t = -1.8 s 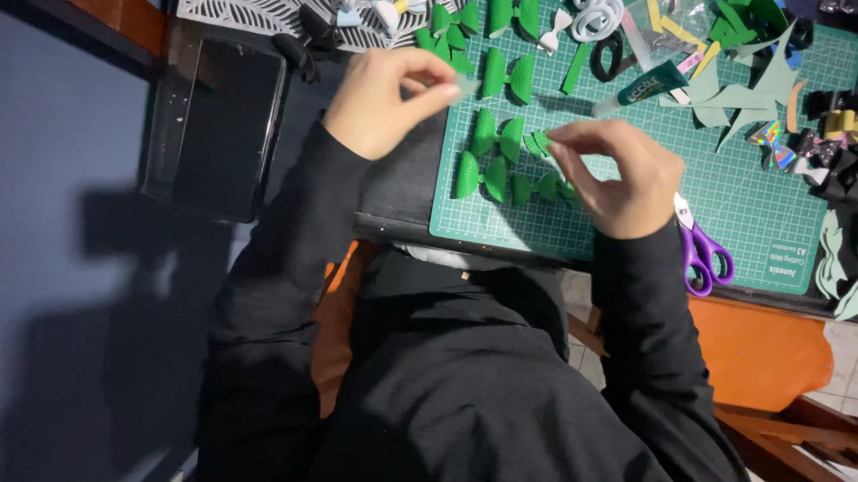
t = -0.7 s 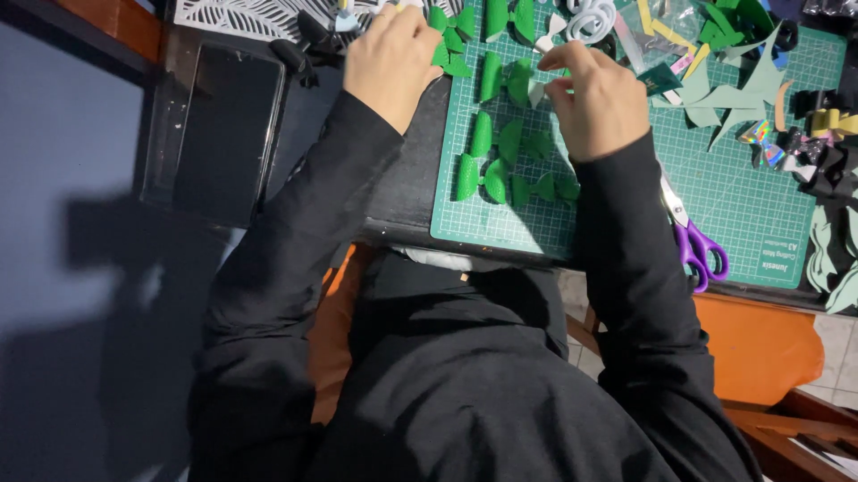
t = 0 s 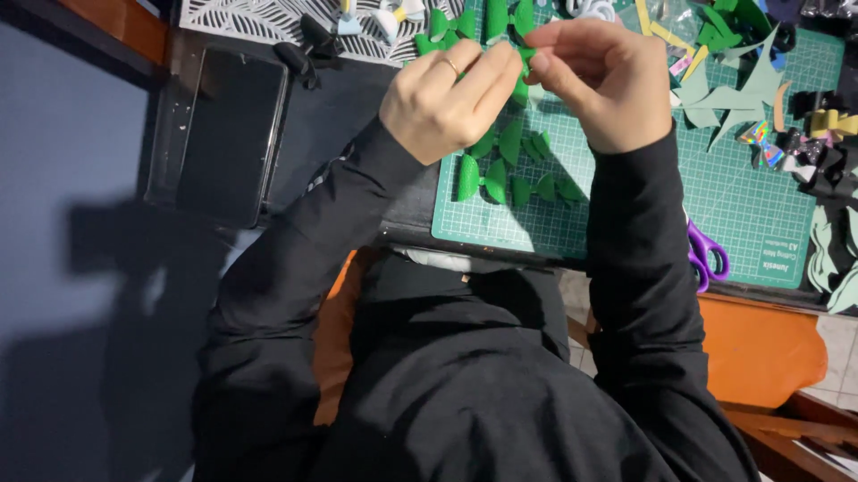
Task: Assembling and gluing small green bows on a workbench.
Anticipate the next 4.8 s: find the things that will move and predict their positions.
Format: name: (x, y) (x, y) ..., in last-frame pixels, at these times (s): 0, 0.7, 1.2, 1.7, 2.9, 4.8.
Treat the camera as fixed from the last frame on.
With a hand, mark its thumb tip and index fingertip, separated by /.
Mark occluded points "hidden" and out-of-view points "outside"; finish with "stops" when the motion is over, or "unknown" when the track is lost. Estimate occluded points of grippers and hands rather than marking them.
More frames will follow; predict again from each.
left hand: (487, 63)/(500, 50) (421, 80)/(404, 60) (392, 64)/(392, 65) (407, 54)/(397, 54) (516, 5)/(511, 10) (451, 29)/(452, 3)
right hand: (538, 60)/(538, 35) (543, 85)/(552, 65) (459, 75)/(471, 48) (460, 72)/(473, 61) unknown

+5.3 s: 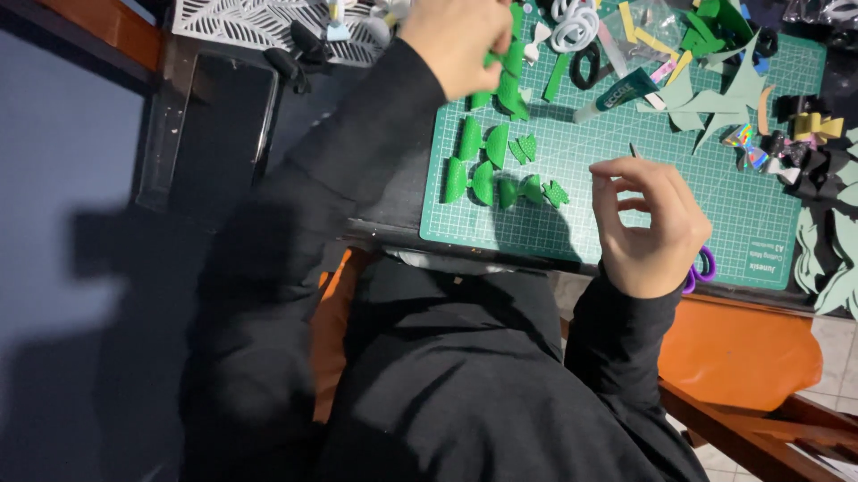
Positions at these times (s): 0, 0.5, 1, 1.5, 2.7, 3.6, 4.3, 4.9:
teal glue tube: (622, 91) (622, 91) (622, 91) (622, 91) (621, 76) (721, 123) (670, 160) (714, 182)
green bow tail piece: (552, 193) (552, 193) (552, 193) (552, 193) (552, 193) (552, 193) (552, 193) (569, 183)
small green bow: (423, 50) (423, 50) (433, 39) (488, 117) hidden (494, 129) stops
left hand: (491, 66)/(487, 49) (410, 55)/(398, 18) (415, 53)/(411, 33) (487, 145)/(488, 111) (584, 120)/(576, 79) (542, 194)/(535, 147) (531, 292)/(502, 205) (562, 180)/(559, 167)
right hand: (601, 174)/(604, 173) (603, 189)/(606, 189) (609, 190)/(614, 190) (594, 194)/(598, 188) (626, 78)/(653, 49) (752, 138)/(749, 103) (690, 169)/(687, 147) (735, 194)/(730, 172)

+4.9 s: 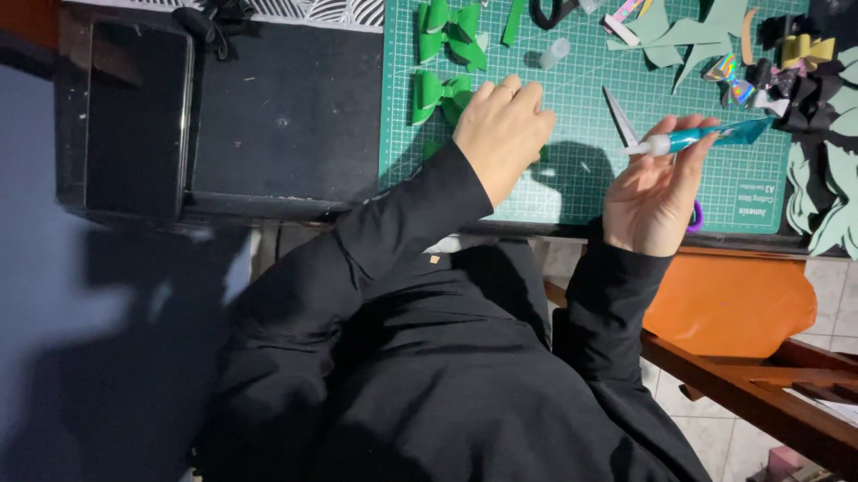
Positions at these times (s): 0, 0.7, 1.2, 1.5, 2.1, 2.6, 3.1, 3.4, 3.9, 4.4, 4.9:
teal glue tube: (693, 138) (674, 157) (628, 199) (623, 203) (614, 213) (613, 217) (620, 212) (659, 133) (636, 33) (572, 96) (572, 96)
green bow tail piece: (542, 150) (533, 168) (504, 212) (504, 215) (501, 223) (500, 225) (501, 226) (489, 215) (426, 183) (445, 183) (451, 178)
left hand: (535, 147)/(531, 133) (524, 193)/(534, 182) (475, 209)/(477, 224) (477, 212)/(474, 228) (475, 221)/(470, 233) (482, 220)/(472, 227) (489, 221)/(507, 231) (466, 228)/(467, 223) (414, 190)/(409, 178) (436, 191)/(438, 185) (443, 187)/(443, 185)
right hand: (714, 148)/(708, 126) (704, 163)/(692, 148) (653, 197)/(635, 192) (649, 205)/(631, 199) (644, 216)/(627, 204) (646, 214)/(628, 205) (653, 214)/(636, 202) (674, 130)/(675, 124) (644, 46)/(652, 34) (575, 112)/(590, 97) (469, 192)/(489, 181)

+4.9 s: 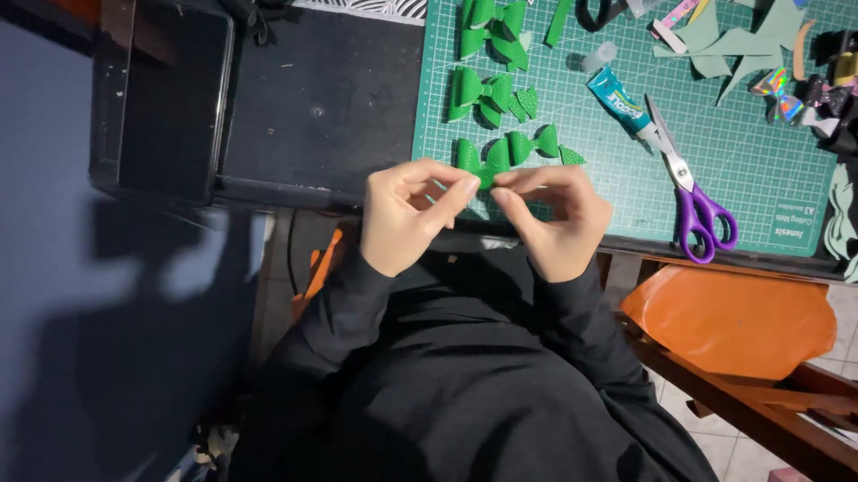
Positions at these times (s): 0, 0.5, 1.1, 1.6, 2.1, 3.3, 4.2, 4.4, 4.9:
green bow tail piece: (484, 178) (480, 174) (480, 167) (478, 165) (477, 164) (467, 172) hidden hidden hidden
left hand: (472, 186)/(472, 185) (470, 171)/(463, 166) (467, 170)/(453, 173) (463, 171)/(450, 171) (464, 170)/(450, 170) (454, 196)/(458, 170) (460, 209)/(460, 169) stops
right hand: (497, 194)/(519, 183) (506, 176)/(539, 169) (496, 171)/(528, 165) (494, 169)/(528, 164) (494, 168)/(524, 165) (495, 189)/(472, 165) (499, 198)/(471, 166) (501, 202)/(473, 168) (502, 207)/(475, 168)

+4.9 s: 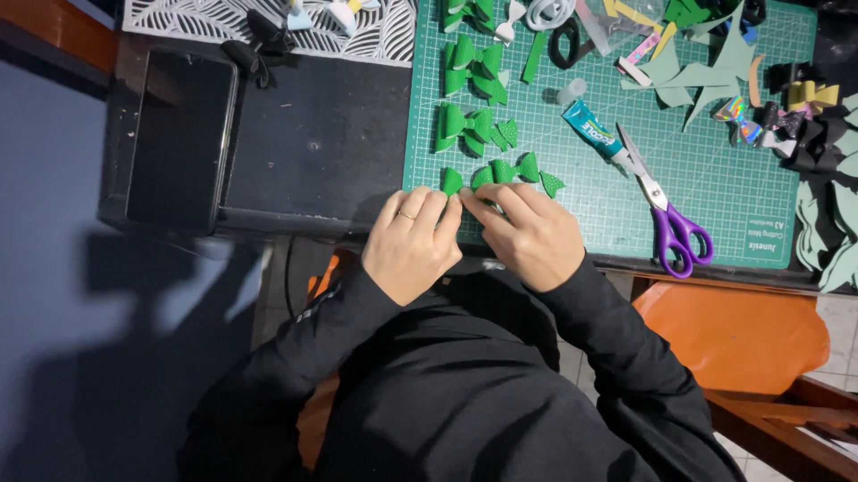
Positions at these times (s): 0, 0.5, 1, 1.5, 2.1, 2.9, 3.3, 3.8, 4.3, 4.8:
green bow tail piece: (551, 183) (551, 183) (551, 183) (551, 183) (551, 183) (551, 183) (550, 181) (550, 178) (555, 178) (582, 165)
left hand: (451, 234)/(453, 197) (451, 235)/(454, 197) (451, 235)/(454, 197) (450, 233)/(453, 196) (451, 235)/(453, 197) (452, 236)/(453, 197) (454, 237)/(453, 197) (455, 240)/(456, 199) (450, 253)/(456, 204) (448, 264)/(453, 206)
right hand: (491, 227)/(462, 192) (491, 229)/(463, 193) (492, 230)/(464, 194) (491, 230)/(465, 195) (491, 231)/(465, 196) (490, 233)/(467, 195) (506, 218)/(513, 187) (555, 187)/(575, 173) (555, 188)/(577, 182) (588, 169)/(612, 155)

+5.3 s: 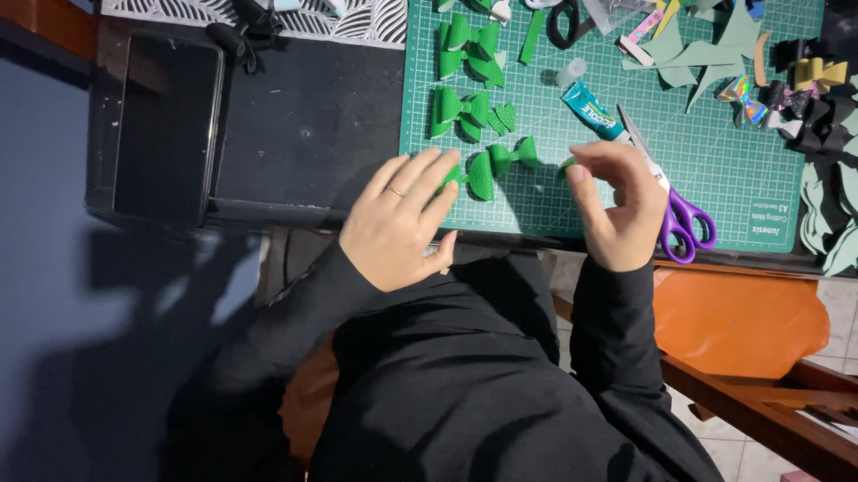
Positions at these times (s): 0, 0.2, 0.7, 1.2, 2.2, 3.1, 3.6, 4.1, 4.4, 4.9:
teal glue tube: (593, 114) (593, 114) (593, 114) (592, 106) (612, 227) (606, 233) (610, 233) (613, 231) (618, 220) (606, 145)
green bow tail piece: (567, 167) (546, 193) (496, 245) (479, 245) (502, 230) (504, 234) (505, 237) (508, 236) (509, 236) (513, 224)
left hand: (448, 234)/(449, 186) (449, 220)/(449, 184) (487, 250)/(494, 267) (485, 227)/(495, 228) (500, 240)/(504, 238) (501, 243)/(505, 244) (503, 246)/(508, 245) (506, 247)/(511, 245) (506, 246)/(512, 244) (494, 233)/(512, 253)
right hand: (572, 169)/(582, 154) (554, 192)/(564, 186) (524, 247)/(529, 239) (607, 117)/(612, 113) (645, 236)/(628, 225) (632, 249)/(629, 227) (634, 247)/(630, 230) (641, 239)/(636, 227) (643, 216)/(641, 213) (598, 169)/(619, 150)

